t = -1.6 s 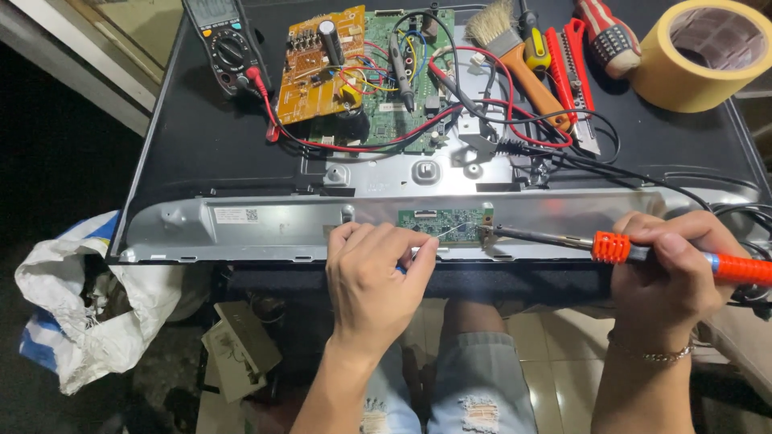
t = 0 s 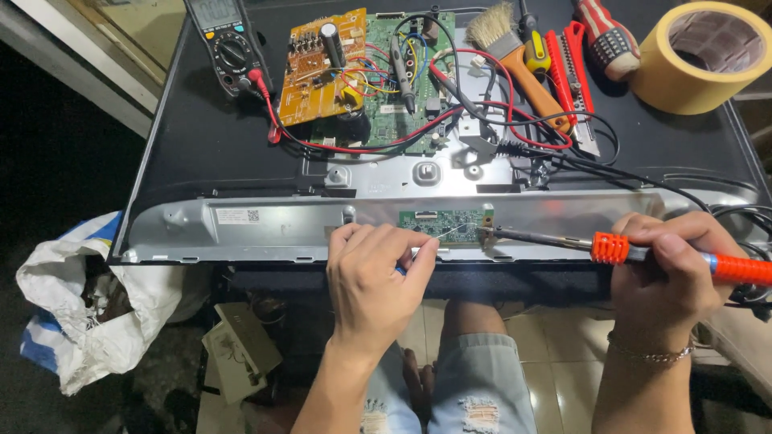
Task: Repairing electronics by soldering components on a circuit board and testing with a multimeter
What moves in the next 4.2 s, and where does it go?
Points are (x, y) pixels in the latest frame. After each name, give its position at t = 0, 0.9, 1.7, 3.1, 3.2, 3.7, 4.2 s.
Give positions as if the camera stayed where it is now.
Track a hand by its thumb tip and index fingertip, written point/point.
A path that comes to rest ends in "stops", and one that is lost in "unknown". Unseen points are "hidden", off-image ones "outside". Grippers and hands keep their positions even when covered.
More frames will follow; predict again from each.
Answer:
orange soldering iron: (622, 251) (623, 251) (623, 251) (620, 247) (623, 248) (650, 222) (600, 189)
solder wire: (442, 236) (441, 236) (441, 236) (436, 237) (436, 238) (410, 228) (361, 244)
left hand: (429, 237)/(425, 253) (429, 238)/(425, 253) (431, 238)/(426, 252) (425, 240)/(420, 258) (425, 240)/(421, 259) (402, 221)/(403, 230) (387, 217)/(387, 227)
right hand: (666, 244)/(647, 251) (662, 244)/(642, 250) (665, 242)/(644, 253) (650, 228)/(654, 239) (651, 229)/(658, 238) (659, 211)/(661, 216) (618, 167)/(603, 173)

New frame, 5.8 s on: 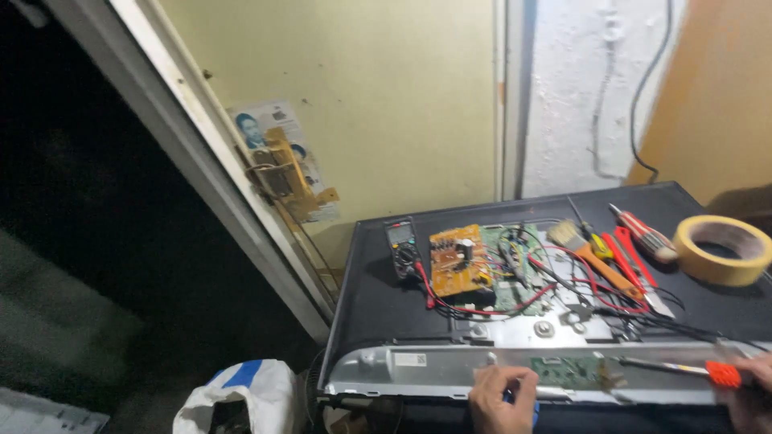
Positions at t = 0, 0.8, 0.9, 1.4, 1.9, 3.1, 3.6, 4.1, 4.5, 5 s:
orange soldering iron: (732, 376) (728, 372) (727, 370) (723, 379) (717, 381) stops
solder wire: (511, 393) (512, 394) (512, 392) (570, 385) (566, 384) (571, 385) stops
left hand: (528, 371)/(527, 374) (529, 372)/(529, 375) (532, 375)/(531, 375) (566, 388)/(563, 396) stops
right hand: (740, 366)/(735, 360) (703, 366)/(733, 355) (719, 365)/(738, 362) (740, 365)/(735, 375) (733, 369)/(728, 379) stops

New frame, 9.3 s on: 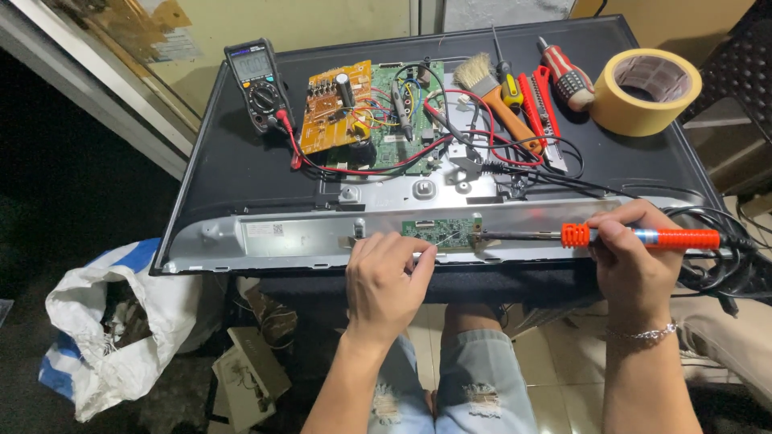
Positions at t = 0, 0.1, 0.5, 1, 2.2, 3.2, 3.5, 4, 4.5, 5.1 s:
orange soldering iron: (587, 236) (586, 236) (590, 235) (590, 237) (585, 239) (645, 207) (645, 210) (671, 199) (678, 197) (611, 230)
solder wire: (439, 244) (439, 243) (438, 244) (440, 245) (438, 248) (471, 260) hidden hidden hidden hidden
small scrap of brown tape: (481, 245) (481, 245) (481, 245) (481, 245) (481, 245) (481, 245) (493, 240) (535, 253) (518, 252) (494, 251)
left hand: (431, 248)/(427, 255) (432, 248)/(427, 256) (431, 247)/(427, 256) (433, 249)/(428, 257) (427, 250)/(425, 262) (485, 269)/(475, 262) (487, 250)/(476, 247) (519, 261)/(513, 266) (495, 237)/(501, 228) (431, 262)/(431, 253)
right hand: (606, 224)/(597, 229) (606, 223)/(598, 230) (611, 222)/(604, 230) (610, 225)/(603, 232) (604, 226)/(599, 233) (692, 225)/(658, 210) (695, 227)/(656, 210) (714, 230)/(683, 204) (720, 228)/(693, 200) (643, 227)/(618, 226)

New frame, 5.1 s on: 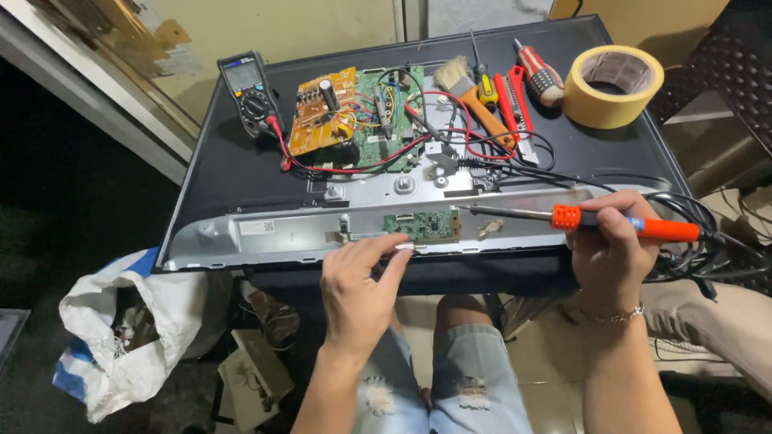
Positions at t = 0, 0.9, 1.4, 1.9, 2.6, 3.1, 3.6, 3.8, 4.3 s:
orange soldering iron: (578, 218) (558, 223) stops
solder wire: hidden (414, 231) (405, 245) (407, 247) (408, 247) (409, 247) (402, 245) stops
left hand: (409, 253)/(408, 244) (418, 229)/(415, 227) (414, 230)/(412, 235) (414, 231)/(409, 239) (426, 231)/(418, 230) (418, 225)/(418, 225) (415, 224)/(411, 222) (413, 224)/(409, 221) (409, 227)/(407, 210)
right hand: (605, 214)/(586, 214) (580, 215)/(568, 219) stops

